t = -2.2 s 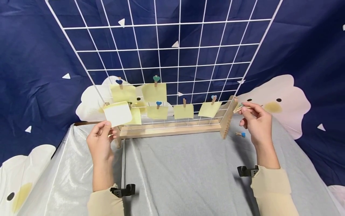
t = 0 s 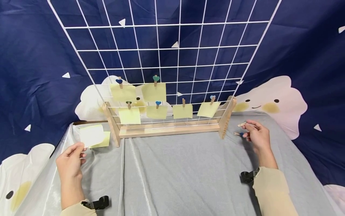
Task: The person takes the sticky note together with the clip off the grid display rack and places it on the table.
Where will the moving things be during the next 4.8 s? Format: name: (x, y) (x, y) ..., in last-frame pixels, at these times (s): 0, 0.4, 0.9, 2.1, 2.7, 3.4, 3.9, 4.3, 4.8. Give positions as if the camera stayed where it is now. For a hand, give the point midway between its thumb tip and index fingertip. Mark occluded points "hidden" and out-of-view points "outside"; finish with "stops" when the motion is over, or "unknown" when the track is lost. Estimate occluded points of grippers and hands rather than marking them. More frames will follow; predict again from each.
pale yellow sticky note: (91, 136) (94, 141) (95, 143) (97, 149) (94, 150) (93, 152) stops
small wooden clip: (242, 124) (241, 126) (240, 127) (238, 132) stops
left hand: (89, 143) (90, 148) (90, 152) (91, 158) (90, 159) (93, 154) (90, 152) (92, 149) (103, 143)
right hand: (249, 122) (248, 124) (247, 125) (247, 129) (246, 129) (245, 123) (242, 117) (238, 114) (232, 110)

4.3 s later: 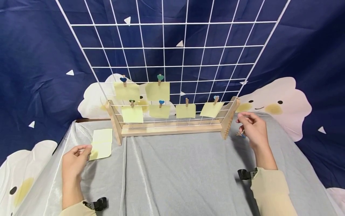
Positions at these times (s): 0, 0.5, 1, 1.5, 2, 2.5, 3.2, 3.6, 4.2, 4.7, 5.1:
left hand: (95, 147) (106, 141) (114, 134) (119, 130) (122, 124) (133, 116) (145, 105) (148, 103) (153, 102) (152, 101) (155, 100)
right hand: (241, 114) (236, 110) (231, 105) (223, 102) (215, 98) (203, 93) (189, 90) (186, 90) (177, 85) (169, 81) (164, 77)

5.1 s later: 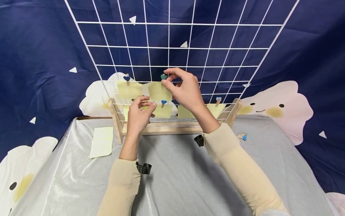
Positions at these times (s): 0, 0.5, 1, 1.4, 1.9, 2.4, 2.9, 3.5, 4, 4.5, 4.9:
pale yellow sticky note: (160, 92) (160, 92) (160, 93) (160, 93) (160, 94) (160, 97) (157, 99) (153, 101) (150, 103) (147, 106) (144, 108)
wooden clip with green heart: (164, 78) (164, 78) (165, 79) (164, 80) (164, 80) (166, 80) (172, 83) (188, 88) (198, 92) (208, 96) (216, 100)
left hand: (157, 100) (157, 99) (157, 97) (157, 97) (157, 99) (157, 102) (153, 105) (149, 106) (145, 108) (143, 112) (140, 114)
right hand: (167, 77) (166, 78) (167, 80) (169, 79) (172, 78) (174, 78) (180, 81) (196, 85) (206, 90) (215, 94) (223, 98)

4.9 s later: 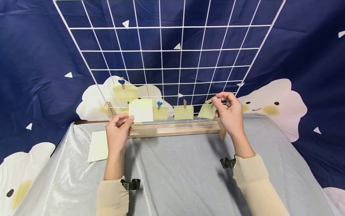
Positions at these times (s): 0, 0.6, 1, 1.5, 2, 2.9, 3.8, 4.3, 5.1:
pale yellow sticky note: (141, 110) (133, 116) (124, 117) (117, 120) (107, 126) (96, 139) (100, 145) (102, 150) (102, 152)
wooden clip with green heart: (211, 100) (217, 104) (224, 107) (226, 110) (232, 111) (236, 115) (238, 121) (236, 125) (236, 129)
left hand: (136, 116) (127, 120) (121, 122) (113, 127) (104, 134) (95, 146) (101, 153) (101, 158) (100, 160)
right hand: (218, 98) (225, 102) (232, 104) (235, 108) (241, 109) (246, 114) (246, 120) (245, 124) (243, 128)

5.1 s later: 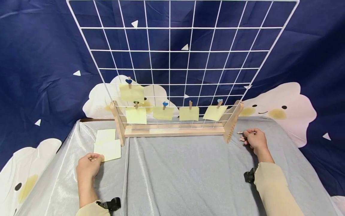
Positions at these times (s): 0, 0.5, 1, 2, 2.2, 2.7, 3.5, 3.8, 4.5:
pale yellow sticky note: (110, 150) (110, 150) (103, 155) stops
left hand: (105, 158) (103, 156) (105, 148) (118, 136) (120, 135) (123, 129) (127, 120) (128, 116) (127, 111)
right hand: (249, 132) (250, 130) (249, 125) (238, 119) (235, 119) (226, 116) (202, 109) (194, 106) (179, 99)

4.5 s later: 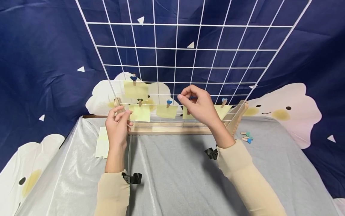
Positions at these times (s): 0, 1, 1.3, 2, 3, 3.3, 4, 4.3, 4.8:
left hand: (131, 109) (132, 103) (131, 102) (132, 101) (133, 100) (133, 99) (131, 99) stops
right hand: (184, 97) (163, 91) (155, 87) (141, 79) (135, 78) (136, 78) (139, 80) (141, 77) (145, 76)

